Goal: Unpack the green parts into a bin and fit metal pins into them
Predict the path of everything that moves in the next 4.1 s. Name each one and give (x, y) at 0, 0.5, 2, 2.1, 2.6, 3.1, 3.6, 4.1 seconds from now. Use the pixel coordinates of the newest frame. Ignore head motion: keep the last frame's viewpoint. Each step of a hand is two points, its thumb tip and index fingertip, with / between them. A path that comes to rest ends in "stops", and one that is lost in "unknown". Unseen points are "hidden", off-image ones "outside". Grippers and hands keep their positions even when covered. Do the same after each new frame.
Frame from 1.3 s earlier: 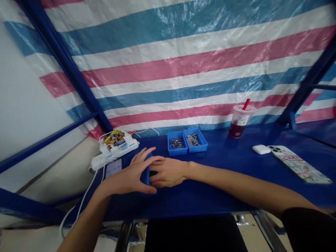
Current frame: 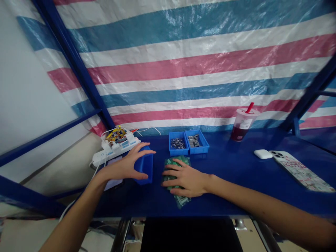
blue plastic bin: (144, 168) (158, 145) (153, 143) stops
small green packet: hidden hidden (181, 156) (181, 157) (176, 152) (175, 153) (175, 152) (174, 150)
left hand: (149, 177)/(156, 153) (157, 153)/(158, 142) (174, 156)/(177, 154) (173, 155)/(177, 154) (173, 156)/(174, 151) (173, 157)/(173, 156) (174, 156)/(173, 158) (168, 153)/(175, 149)
right hand: (172, 194)/(163, 187) (177, 194)/(167, 186) (184, 143)/(186, 148) (185, 145)/(186, 148) (182, 153)/(183, 156) (179, 155)/(185, 160) (178, 156)/(179, 157) (184, 152)/(178, 149)

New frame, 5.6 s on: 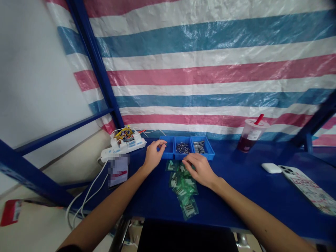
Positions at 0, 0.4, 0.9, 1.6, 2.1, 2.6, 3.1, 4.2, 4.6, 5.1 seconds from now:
small green packet: (172, 167) (172, 167) (172, 164) (172, 165) (177, 161) (179, 156) (179, 158) (179, 151) (162, 142) (166, 146)
left hand: (165, 145)/(167, 143) (176, 162)/(177, 160) (177, 171)/(176, 163) (174, 170)/(174, 166) (178, 165)/(179, 162) (179, 160)/(177, 155) (176, 159)/(178, 157) (174, 153)/(174, 151) (160, 142)/(159, 136) (176, 159)/(179, 159)
right hand: (184, 162)/(184, 166) (182, 165)/(183, 169) (181, 167)/(182, 170) (181, 167)/(182, 170) (181, 166)/(182, 166) (188, 159)/(184, 160) (189, 162)/(183, 162) (186, 159)/(185, 148) (181, 167)/(179, 166) (177, 184)/(179, 175)

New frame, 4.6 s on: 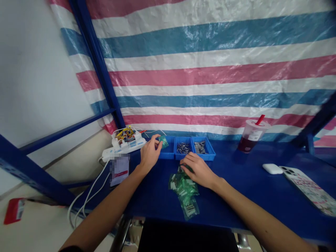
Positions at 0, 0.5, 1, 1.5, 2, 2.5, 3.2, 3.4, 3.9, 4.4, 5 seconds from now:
bunch of green packets: (185, 189) (185, 188) (188, 188) (188, 181) stops
left hand: (161, 142)/(160, 136) (177, 159)/(179, 158) (177, 158)/(180, 158) (177, 158)/(180, 158) (181, 165)/(181, 158) (179, 164)/(179, 163) (180, 159)/(177, 154) (179, 157)/(178, 158) (176, 156)/(179, 155) (179, 158)/(180, 157) (180, 159)/(180, 157)
right hand: (182, 167)/(180, 166) (177, 184)/(179, 175) (177, 222)/(164, 189) (175, 183)/(172, 181) (188, 154)/(188, 156) (182, 164)/(184, 164) (187, 156)/(190, 151) (188, 157)/(192, 155) (183, 165)/(185, 161) (187, 159)/(185, 159) (186, 160)/(185, 156)

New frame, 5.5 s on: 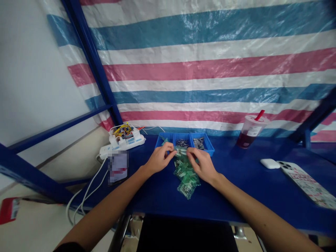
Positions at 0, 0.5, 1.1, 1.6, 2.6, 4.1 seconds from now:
small green packet: (181, 151) (181, 150) (167, 140) (167, 145) (163, 140) (163, 140)
left hand: (176, 152)/(174, 149) (176, 152)/(179, 149) (164, 140)/(164, 139) (170, 146)/(173, 141) (175, 150)/(178, 149) (182, 161)/(182, 159)
right hand: (189, 154)/(186, 155) (188, 154)/(187, 153) (177, 168)/(182, 165) (178, 181)/(178, 174) (181, 172)/(178, 173) (191, 156)/(183, 157)

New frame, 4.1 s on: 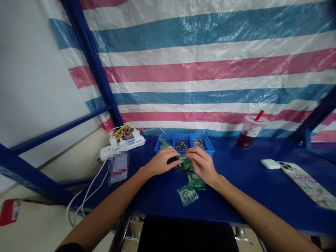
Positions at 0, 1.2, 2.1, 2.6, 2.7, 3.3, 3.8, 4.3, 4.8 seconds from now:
small green packet: (184, 162) (181, 160) (182, 159) (183, 159) (183, 158) (180, 157) (181, 157) (180, 160) (181, 154)
left hand: (182, 162)/(182, 160) (181, 161)/(181, 160) (180, 158)/(179, 159) (177, 155)/(181, 155) (176, 154)/(181, 154) (177, 155)/(179, 153) (179, 158)/(180, 158) (182, 162)/(181, 161) (178, 156)/(176, 157)
right hand: (191, 157)/(183, 158) (185, 159)/(184, 161) (183, 160)/(183, 159) (189, 154)/(189, 151) (188, 154)/(188, 151) (186, 157)/(181, 156) (185, 158)/(183, 159) stops

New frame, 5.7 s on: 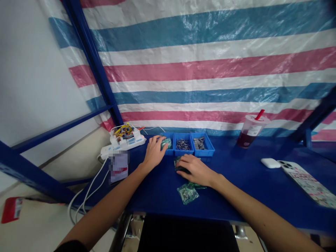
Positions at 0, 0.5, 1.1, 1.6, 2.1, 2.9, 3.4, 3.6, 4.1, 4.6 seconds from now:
small green packet: (178, 165) (179, 163) (178, 164) (179, 167) (182, 159) stops
left hand: (167, 144)/(167, 138) (168, 146)/(168, 147) (169, 147)/(171, 149) (171, 145)/(174, 146) (179, 157)/(183, 154) (182, 160)/(178, 160) (181, 159)/(181, 160) (180, 158)/(180, 158) (182, 161)/(179, 165) (181, 161)/(178, 165)
right hand: (178, 173)/(177, 170) (182, 171)/(178, 166) (180, 167)/(180, 170) (179, 176)/(175, 166) (183, 159)/(180, 157) (182, 160)/(183, 159) (181, 160)/(186, 162) (182, 157)/(187, 161) (182, 162)/(186, 167) (182, 159)/(188, 166)

